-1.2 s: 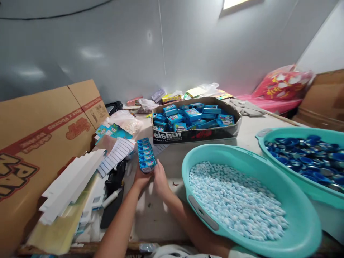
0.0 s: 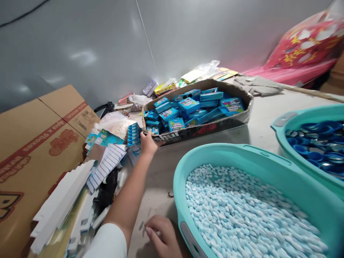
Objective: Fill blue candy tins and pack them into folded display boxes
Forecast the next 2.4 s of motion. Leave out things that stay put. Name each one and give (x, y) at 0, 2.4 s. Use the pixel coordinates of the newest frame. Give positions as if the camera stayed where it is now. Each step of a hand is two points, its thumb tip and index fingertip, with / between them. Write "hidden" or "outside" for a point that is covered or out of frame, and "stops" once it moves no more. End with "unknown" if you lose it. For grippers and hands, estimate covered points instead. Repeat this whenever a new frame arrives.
left hand: (162, 141)/(154, 134) (75, 211)/(71, 205)
right hand: (149, 229)/(145, 231) outside

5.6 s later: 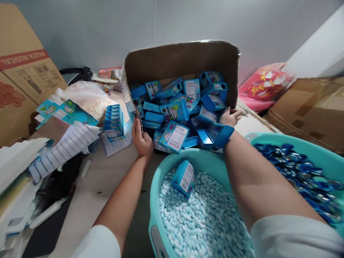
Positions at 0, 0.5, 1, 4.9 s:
cardboard tray of blue candy tins: (181, 100) (193, 98) (196, 104) hidden
left hand: (142, 133)/(137, 117) (146, 128)/(141, 115) (147, 128)/(143, 116) unknown

